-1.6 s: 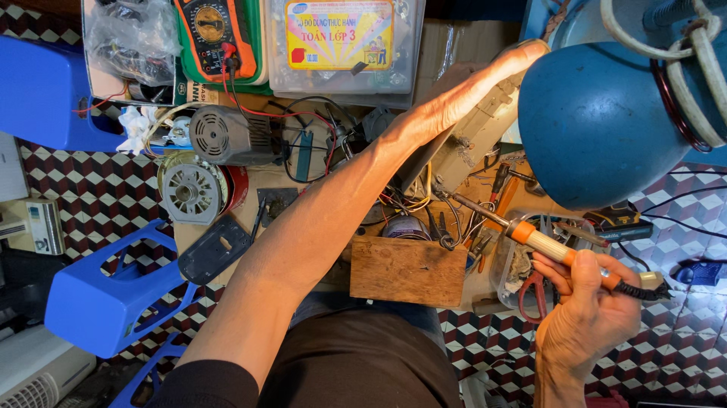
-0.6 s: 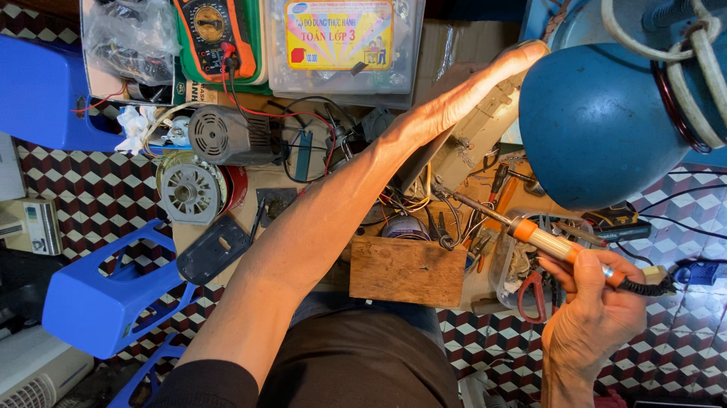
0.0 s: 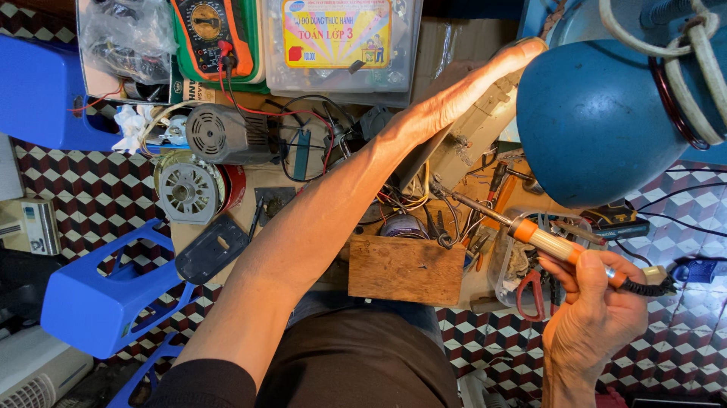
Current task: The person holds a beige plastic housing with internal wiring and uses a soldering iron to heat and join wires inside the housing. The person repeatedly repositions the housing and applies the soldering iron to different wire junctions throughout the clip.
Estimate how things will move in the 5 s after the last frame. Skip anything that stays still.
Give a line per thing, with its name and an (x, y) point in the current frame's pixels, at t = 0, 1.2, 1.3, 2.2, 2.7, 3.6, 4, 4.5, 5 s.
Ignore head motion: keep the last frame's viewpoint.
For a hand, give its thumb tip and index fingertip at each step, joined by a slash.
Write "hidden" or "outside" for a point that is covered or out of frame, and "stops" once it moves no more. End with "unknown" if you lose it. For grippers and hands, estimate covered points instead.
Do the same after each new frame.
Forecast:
orange-handled soldering iron: (545, 241) (499, 254) (494, 253) (464, 262) (461, 267) (470, 268) (484, 260) (508, 250) (536, 231)
right hand: (592, 255)/(581, 259) (509, 288)/(516, 265) (503, 287)/(507, 268) (477, 310)/(466, 293) (472, 334)/(469, 320) (484, 323)/(479, 306) (499, 307)/(493, 296) (524, 289)/(529, 274) (577, 255)/(579, 241)

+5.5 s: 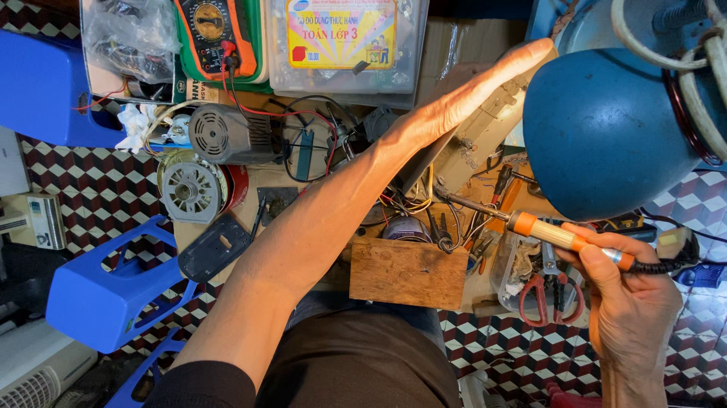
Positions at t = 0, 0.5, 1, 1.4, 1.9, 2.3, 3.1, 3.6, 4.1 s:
orange-handled soldering iron: (543, 231) (546, 234) (545, 232) (538, 240) (508, 273) (489, 260) (501, 254) (483, 242) (483, 247)
beige plastic housing with wiring: (476, 131) (475, 133) (475, 133) (476, 132) (470, 107) (458, 111) (455, 112) (438, 98) (434, 100)
left hand: (522, 67)/(545, 42) (521, 67)/(545, 44) (522, 66)/(546, 43) (520, 65)/(545, 44) (510, 22)/(508, 33) (500, 28)/(510, 42) (498, 34)/(488, 31) (424, 35)/(440, 20) (416, 36)/(434, 26)
right hand: (590, 251)/(589, 239) (596, 254)/(591, 248) (598, 252)/(595, 247) (588, 261)/(583, 257) (524, 312)/(531, 311) (503, 294)/(514, 287) (514, 285)/(524, 277) (490, 274)/(502, 264) (496, 280)/(507, 272)

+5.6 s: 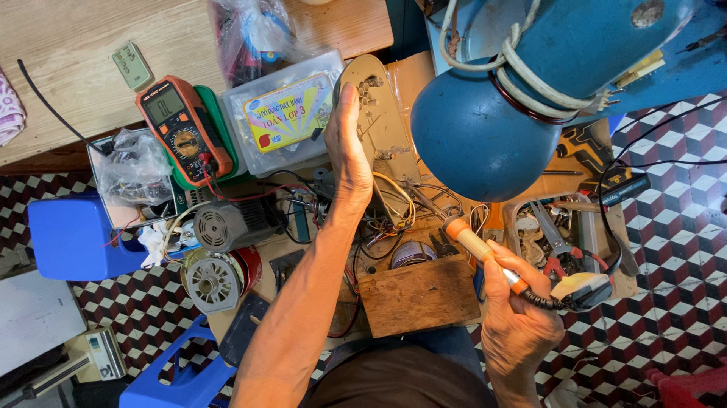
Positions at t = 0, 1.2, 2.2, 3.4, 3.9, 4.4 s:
orange-handled soldering iron: (470, 243) (464, 243) (461, 243) (499, 225) (466, 231) (464, 227)
beige plastic housing with wiring: (383, 136) (377, 146) (374, 154) (371, 157) (375, 142) (375, 142)
left hand: (344, 97)/(362, 84) (339, 125)/(354, 105) (341, 141)/(356, 119) (344, 155)/(347, 118) (354, 123)/(356, 99) (354, 125)/(352, 96)
right hand: (493, 269)/(499, 259) (486, 264)/(494, 255) (482, 261)/(491, 248) (539, 230)/(537, 232) (484, 260)/(496, 240) (482, 250)/(492, 232)

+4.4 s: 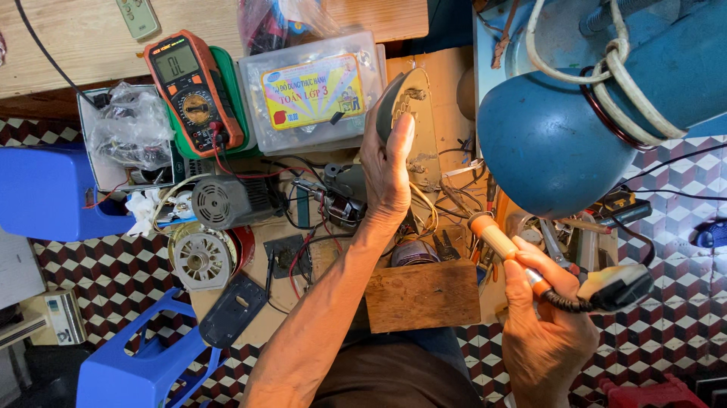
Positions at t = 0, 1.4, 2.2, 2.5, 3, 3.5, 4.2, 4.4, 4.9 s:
orange-handled soldering iron: (499, 241) (472, 250) (460, 251) (469, 247) (556, 266) (557, 292) (596, 311) (610, 326) (605, 333)
beige plastic housing with wiring: (418, 142) (408, 146) (411, 136) (415, 134) (403, 128) (422, 136) (432, 130) (440, 128) (455, 119)
left hand: (403, 122)/(398, 89) (410, 141)/(402, 102) (416, 126)/(403, 83) (418, 123)/(403, 79) (381, 98)/(391, 71) (407, 110)/(391, 66) (450, 91)/(408, 41) (463, 121)/(417, 69) (423, 172)/(418, 171)
right hand: (515, 267)/(528, 251) (478, 274)/(491, 262) (466, 289)/(466, 272) (471, 286)/(475, 268) (608, 302)/(603, 295) (613, 328)/(596, 316) (673, 372)/(670, 353) (691, 391)/(653, 369) (680, 380)/(644, 361)

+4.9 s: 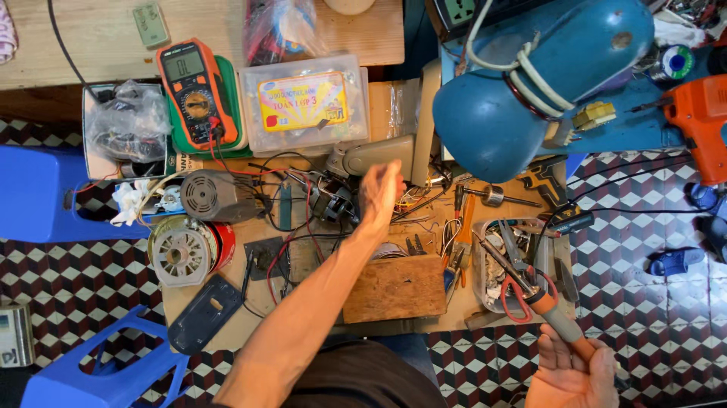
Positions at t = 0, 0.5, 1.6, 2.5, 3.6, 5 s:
orange-handled soldering iron: (551, 313) (547, 304) (499, 243) (478, 242) (465, 247) (461, 248)
beige plastic housing with wiring: (423, 127) (414, 130) (415, 170) (419, 168) (421, 158) (422, 152)
left hand: (395, 171)/(391, 173) (375, 143)/(386, 148) (367, 160)/(380, 176) (364, 161)/(369, 182) (361, 158)/(373, 184) (359, 154)/(374, 179)
right hand: (611, 348)/(583, 336) (589, 325)/(580, 337) (531, 253)/(530, 251) (504, 239)/(501, 245) (488, 252)/(495, 257) (479, 257)/(487, 260)

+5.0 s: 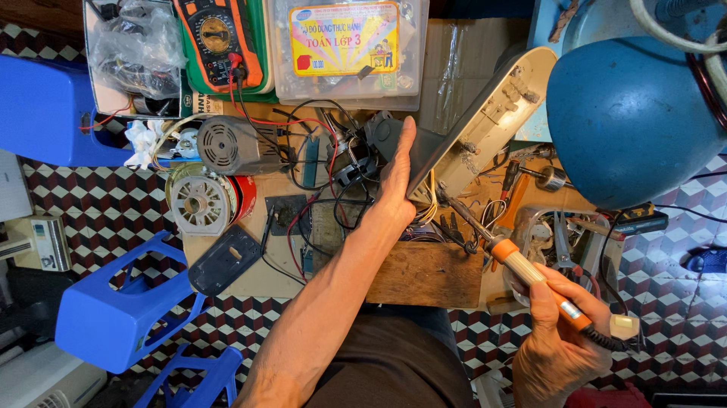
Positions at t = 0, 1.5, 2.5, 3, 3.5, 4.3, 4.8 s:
orange-handled soldering iron: (519, 266) (532, 255) (518, 244) (522, 242) (519, 246) (523, 244) (525, 243)
beige plastic housing with wiring: (483, 127) (489, 108) stops
left hand: (406, 124)/(416, 150) (407, 108)/(426, 121) (409, 109)/(424, 124) (409, 110)/(425, 122) (408, 108)/(423, 123) (410, 109)/(426, 123) (411, 110)/(431, 125)
right hand: (542, 284)/(550, 287) (565, 273)/(573, 271) (542, 264)/(557, 257) (549, 261)/(565, 251) (543, 266)/(556, 257) (548, 266)/(562, 253) (550, 262)/(564, 247)

